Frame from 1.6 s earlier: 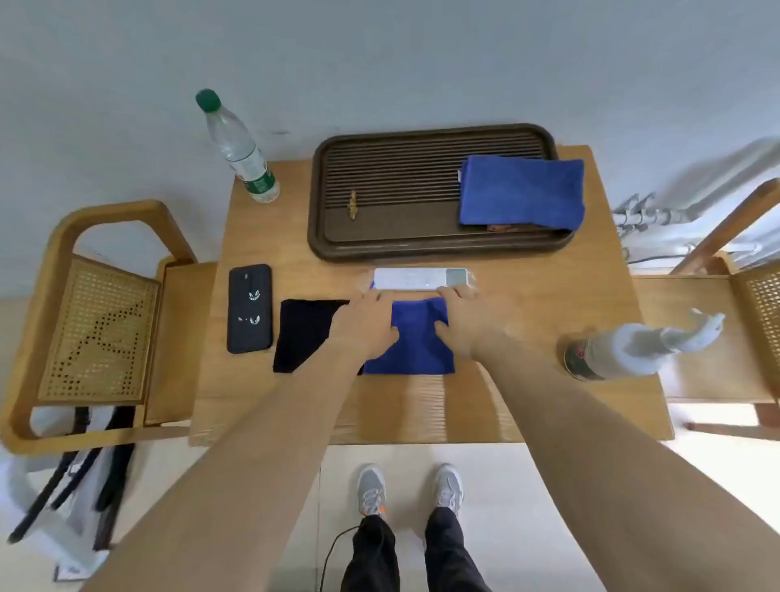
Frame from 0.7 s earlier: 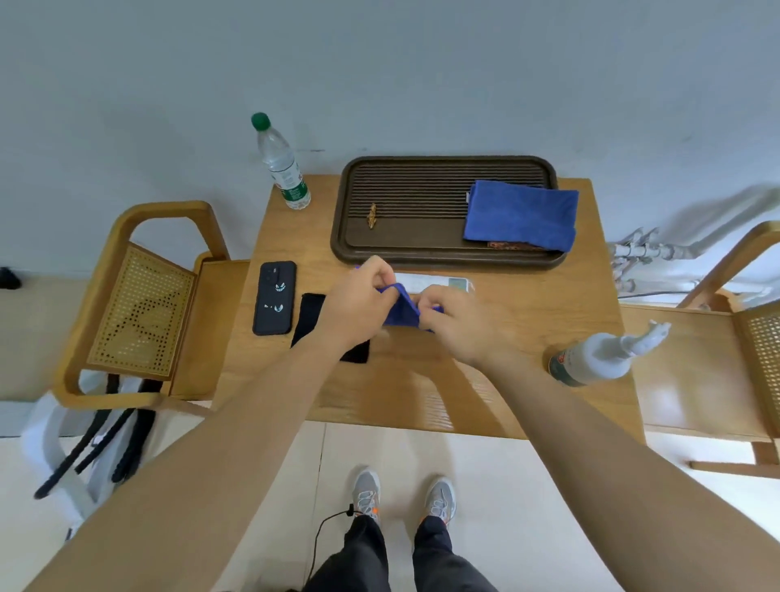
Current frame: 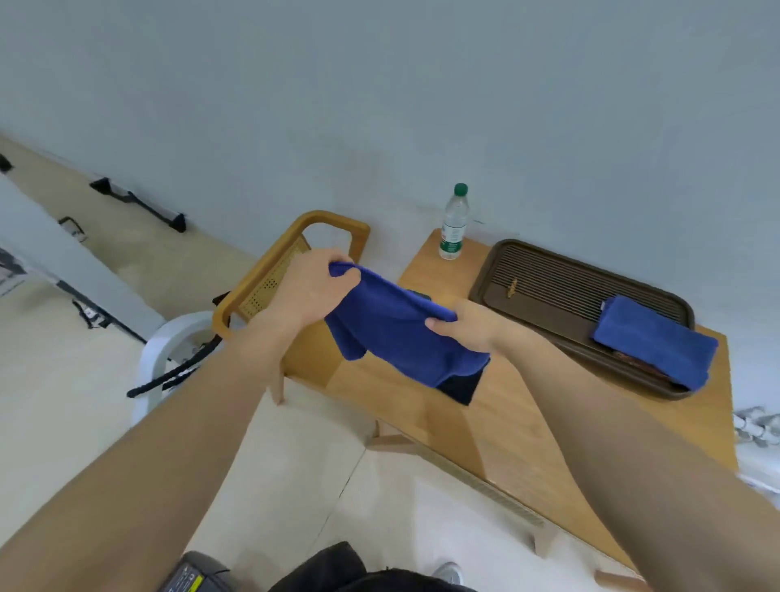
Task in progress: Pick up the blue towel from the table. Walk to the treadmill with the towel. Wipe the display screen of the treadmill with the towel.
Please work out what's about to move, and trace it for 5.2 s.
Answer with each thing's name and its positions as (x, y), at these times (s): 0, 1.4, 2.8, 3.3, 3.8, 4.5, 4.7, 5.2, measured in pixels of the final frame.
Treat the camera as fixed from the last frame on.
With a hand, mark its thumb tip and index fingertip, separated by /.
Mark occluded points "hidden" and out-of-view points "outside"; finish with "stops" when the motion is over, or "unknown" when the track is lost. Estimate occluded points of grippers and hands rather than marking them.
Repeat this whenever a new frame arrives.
dark blue towel: (396, 327) outside hidden hidden hidden hidden hidden hidden
left hand: (356, 270)/(359, 274) outside unknown
right hand: (427, 321)/(450, 334) outside unknown

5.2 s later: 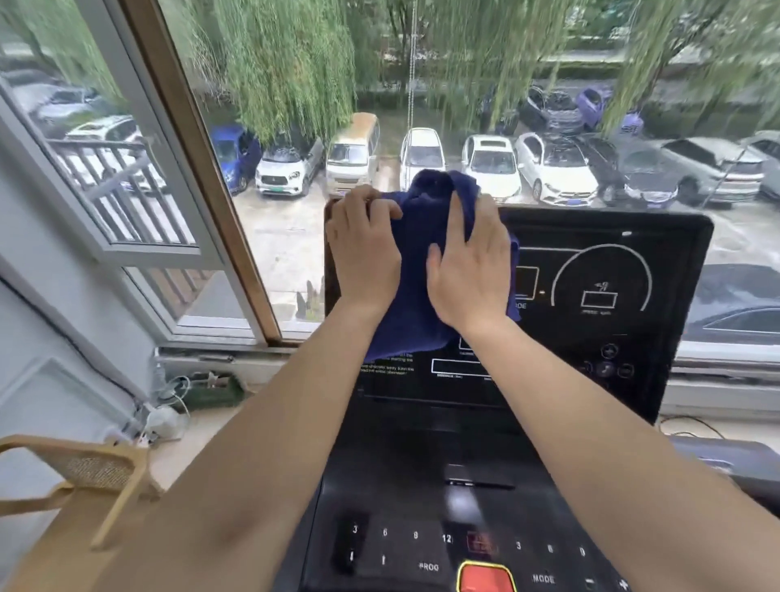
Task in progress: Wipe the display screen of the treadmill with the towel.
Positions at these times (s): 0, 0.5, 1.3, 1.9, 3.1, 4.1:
dark blue towel: (418, 259) (409, 343) (395, 277) (474, 295) (554, 251) (559, 386)
left hand: (379, 222)/(388, 215) (395, 353)/(385, 309) (382, 278)/(359, 233) (462, 292)/(443, 246) (546, 248)/(533, 194) (547, 376)/(561, 330)
right hand: (439, 245)/(462, 204) (412, 351)/(415, 314) (401, 275)/(401, 231) (480, 291)/(486, 248) (563, 254)/(584, 208) (562, 384)/(576, 350)

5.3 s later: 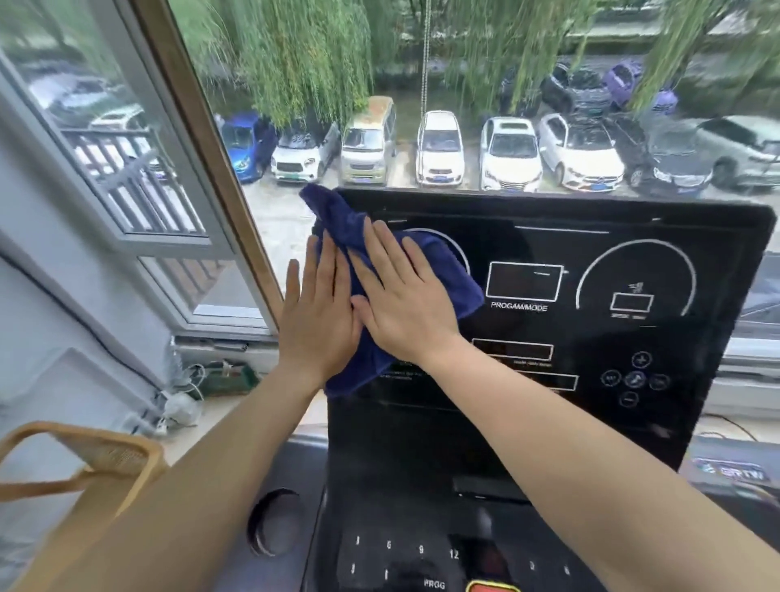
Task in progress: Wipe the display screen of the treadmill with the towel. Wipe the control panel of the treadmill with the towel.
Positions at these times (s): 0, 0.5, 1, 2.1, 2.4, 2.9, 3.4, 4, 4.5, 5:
dark blue towel: (372, 293) (644, 281) (503, 347) (632, 404) (581, 456) (419, 446) (490, 459) (621, 481) (442, 444) (368, 465)
left hand: (353, 290)/(334, 238) (634, 277)/(636, 212) (487, 346)/(500, 296) (628, 414)/(630, 356) (542, 480)/(568, 442) (387, 434)/(393, 428) (473, 435)/(474, 436) (592, 451)/(599, 459) (408, 435)/(418, 436) (352, 489)/(346, 467)
right hand: (360, 291)/(360, 245) (655, 277)/(688, 229) (502, 341)/(523, 303) (633, 403)/(649, 369) (585, 481)/(596, 451) (425, 437)/(419, 433) (508, 436)/(506, 442) (650, 460)/(637, 460) (458, 431)/(455, 444) (395, 467)/(375, 445)

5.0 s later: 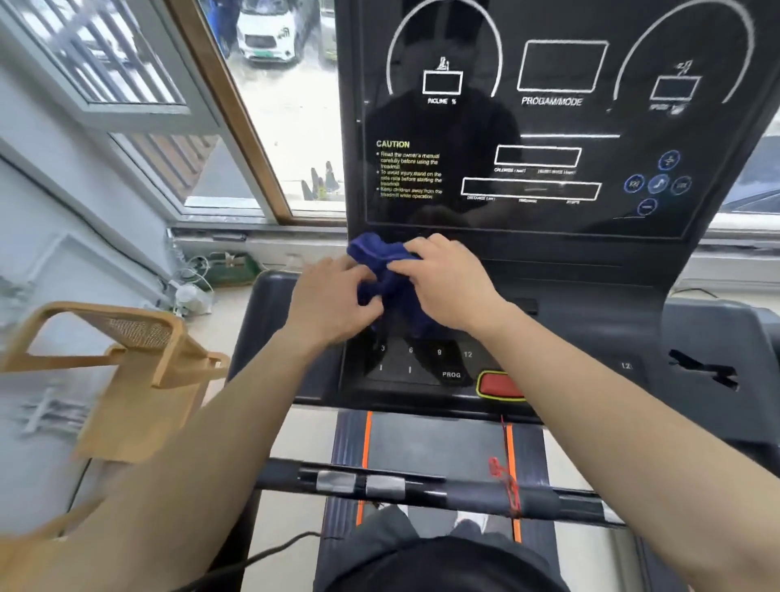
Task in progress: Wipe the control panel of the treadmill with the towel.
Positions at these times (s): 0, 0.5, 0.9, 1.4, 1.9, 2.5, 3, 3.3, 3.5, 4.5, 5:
dark blue towel: (390, 281) (406, 352) (411, 339) (407, 324) (376, 367) (433, 361) (566, 372) (589, 383) (538, 375) (637, 392) (541, 343)
left hand: (377, 297)/(369, 285) (377, 377)/(387, 356) (394, 362)/(394, 332) (401, 332)/(394, 296) (363, 384)/(353, 351) (416, 372)/(404, 337) (565, 384)/(555, 341) (574, 400)/(569, 361) (515, 390)/(502, 358) (614, 407)/(620, 371) (495, 322)/(498, 285)
right hand: (415, 281)/(396, 264) (412, 402)/(398, 360) (415, 377)/(412, 340) (413, 344)/(418, 305) (375, 400)/(376, 356) (428, 388)/(425, 354) (571, 400)/(571, 359) (577, 414)/(582, 378) (527, 407)/(526, 365) (622, 427)/(635, 393) (529, 333)/(522, 293)

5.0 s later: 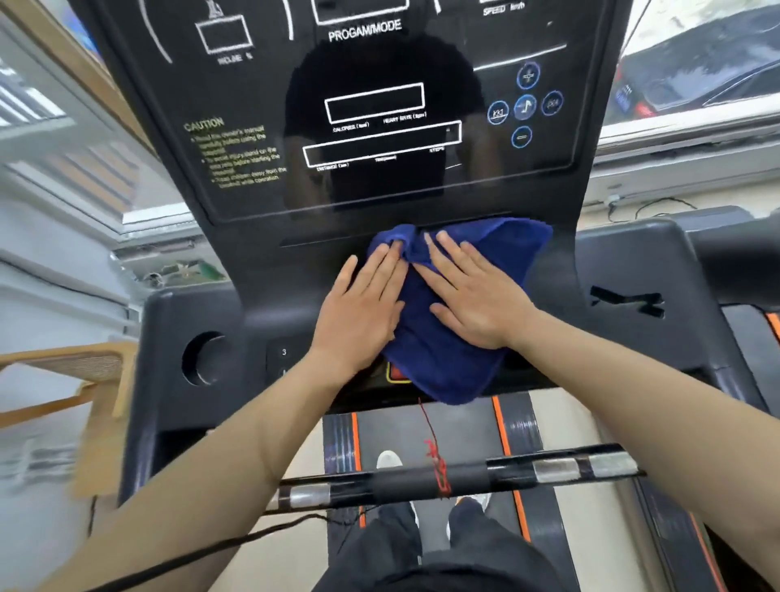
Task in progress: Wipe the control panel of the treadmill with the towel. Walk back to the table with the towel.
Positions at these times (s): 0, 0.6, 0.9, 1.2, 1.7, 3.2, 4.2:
dark blue towel: (448, 311) (421, 337) (525, 327) (510, 341) (303, 356) (343, 374) outside
left hand: (395, 299)/(393, 257) (396, 339)/(376, 310) (518, 353)/(509, 307) (494, 369)/(487, 324) (283, 392)/(265, 362) (307, 414)/(308, 395) outside
right hand: (435, 302)/(421, 260) (441, 338)/(418, 302) (538, 355)/(542, 310) (509, 382)/(518, 333) (286, 393)/(283, 344) (327, 428)/(317, 380) outside

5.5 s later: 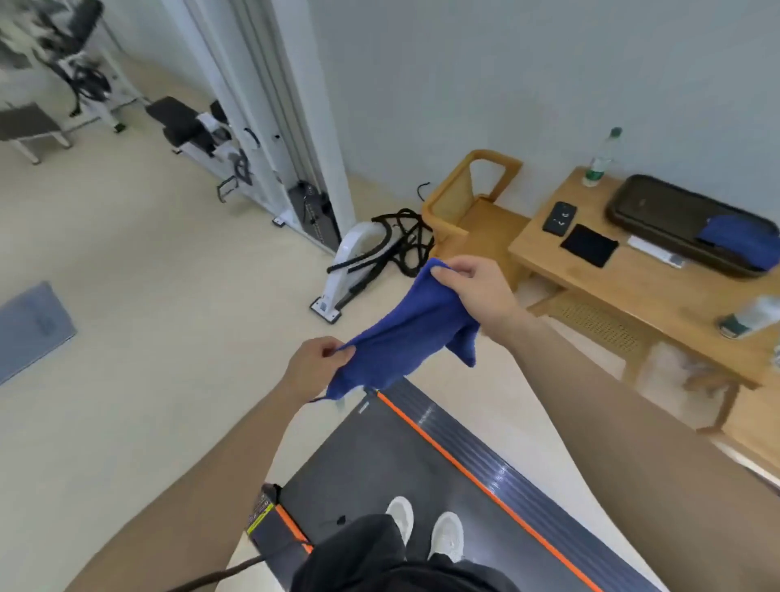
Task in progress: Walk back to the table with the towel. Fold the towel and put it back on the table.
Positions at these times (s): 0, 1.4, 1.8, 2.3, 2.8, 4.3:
dark blue towel: (408, 330) (278, 217) (333, 174) (394, 175) (473, 193) (689, 187)
left hand: (351, 352)/(336, 367) (279, 190)/(281, 193) (341, 160)/(343, 165) (414, 163)/(412, 170) (479, 191)/(490, 198) (676, 173)/(683, 171)
right hand: (435, 269)/(433, 283) (288, 187)/(284, 188) (336, 166)/(337, 164) (398, 182)/(402, 172) (473, 198)/(476, 192) (718, 196)/(720, 195)

